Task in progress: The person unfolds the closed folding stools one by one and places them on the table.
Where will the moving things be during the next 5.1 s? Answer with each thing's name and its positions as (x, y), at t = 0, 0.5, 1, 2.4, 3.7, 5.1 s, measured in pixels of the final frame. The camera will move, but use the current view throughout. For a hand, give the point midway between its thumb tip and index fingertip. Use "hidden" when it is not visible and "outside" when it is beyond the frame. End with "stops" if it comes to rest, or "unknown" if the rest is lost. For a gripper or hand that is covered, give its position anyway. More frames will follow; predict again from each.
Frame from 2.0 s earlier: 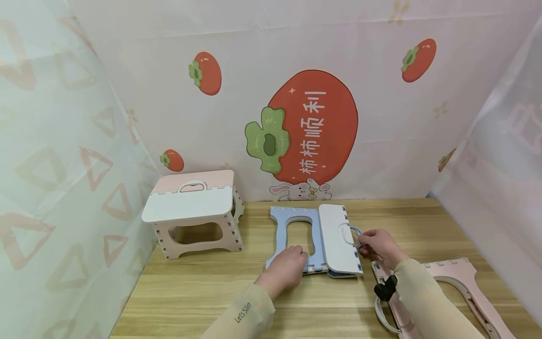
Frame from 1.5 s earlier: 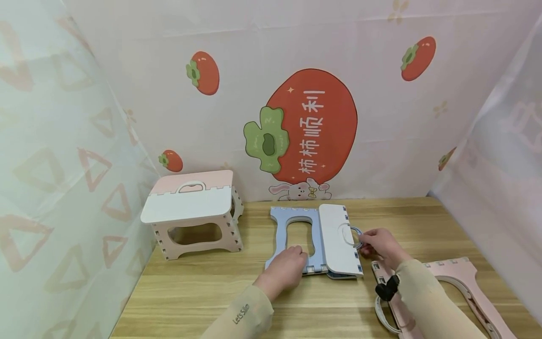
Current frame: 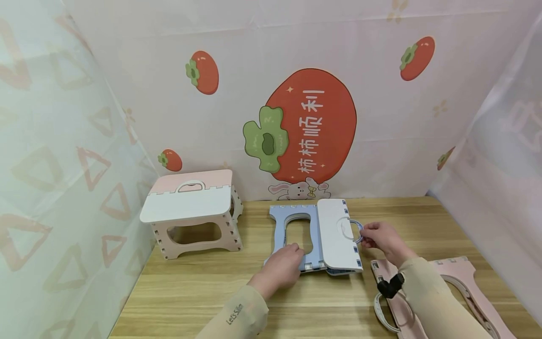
blue and white folding stool: (320, 236) (319, 235) (319, 234) (318, 229) (316, 225) (315, 222)
right hand: (358, 234) (357, 230) (355, 226) (356, 212) (352, 201) (346, 194)

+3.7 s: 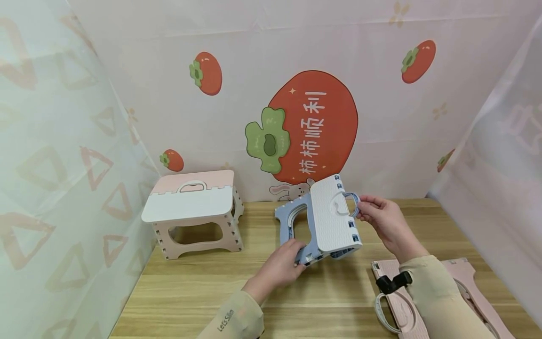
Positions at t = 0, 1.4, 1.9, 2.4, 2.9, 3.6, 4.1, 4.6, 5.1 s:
blue and white folding stool: (318, 226) (316, 223) (316, 221) (315, 221) (314, 220) (311, 220) (310, 220) stops
right hand: (354, 202) (348, 195) (343, 192) (341, 192) (337, 191) (329, 193) (326, 194) (323, 196) (320, 199)

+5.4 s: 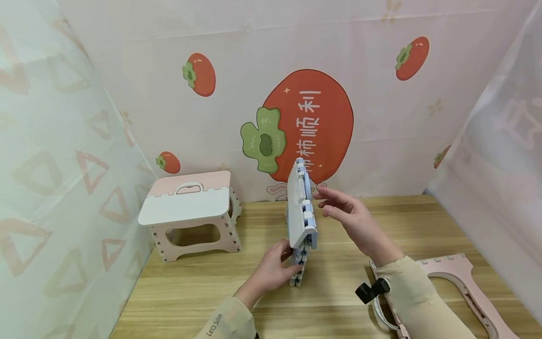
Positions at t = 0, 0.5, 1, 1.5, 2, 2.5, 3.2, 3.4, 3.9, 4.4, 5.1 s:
right hand: (317, 199) (317, 213) (314, 226) (309, 236) (304, 241) (299, 246) (294, 250) stops

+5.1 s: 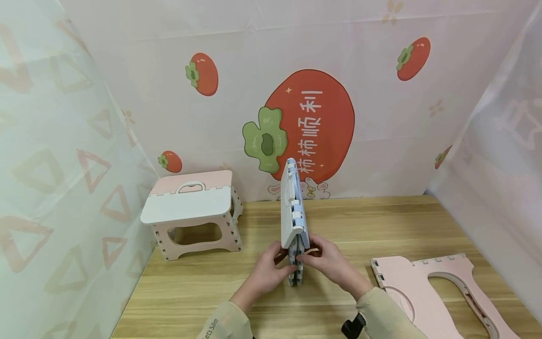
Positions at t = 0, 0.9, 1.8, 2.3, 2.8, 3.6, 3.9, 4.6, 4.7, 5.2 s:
left hand: (292, 256) (290, 257) (288, 255) (287, 256) (286, 256) (283, 256) (282, 256) stops
right hand: (294, 249) (296, 249) (301, 250) (304, 250) (307, 249) (309, 249) (310, 250) stops

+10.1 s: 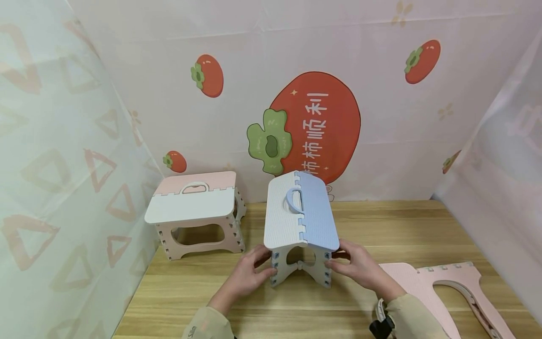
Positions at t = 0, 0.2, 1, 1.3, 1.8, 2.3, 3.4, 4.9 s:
left hand: (273, 262) (273, 262) (272, 262) (267, 258) (250, 238) (260, 218) (285, 210) (285, 215)
right hand: (321, 255) (321, 255) (323, 255) (330, 246) (339, 229) (330, 218) (309, 214) unknown

